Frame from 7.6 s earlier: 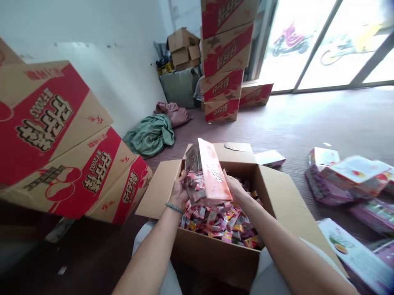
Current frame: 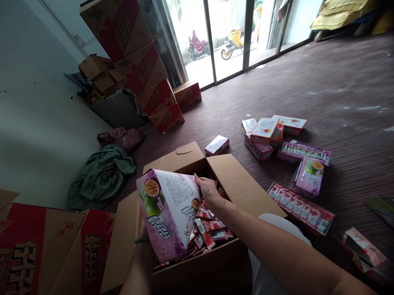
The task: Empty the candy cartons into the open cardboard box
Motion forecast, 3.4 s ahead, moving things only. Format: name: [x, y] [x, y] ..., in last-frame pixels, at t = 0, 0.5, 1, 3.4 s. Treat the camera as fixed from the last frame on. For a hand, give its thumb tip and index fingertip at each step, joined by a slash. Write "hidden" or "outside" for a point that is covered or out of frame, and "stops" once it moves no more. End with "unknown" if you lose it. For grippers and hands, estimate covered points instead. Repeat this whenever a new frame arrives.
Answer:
purple passion fruit candy carton: [169, 211] [166, 195] [163, 188] [358, 258]
right hand: [193, 175]/[197, 183] [183, 175]/[188, 184] [171, 208]/[182, 170] [349, 219]/[355, 209]

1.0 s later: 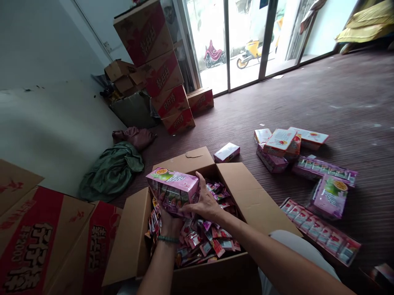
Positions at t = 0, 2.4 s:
purple passion fruit candy carton: [173, 188] outside
right hand: [182, 209]/[194, 173] [378, 250]/[386, 239]

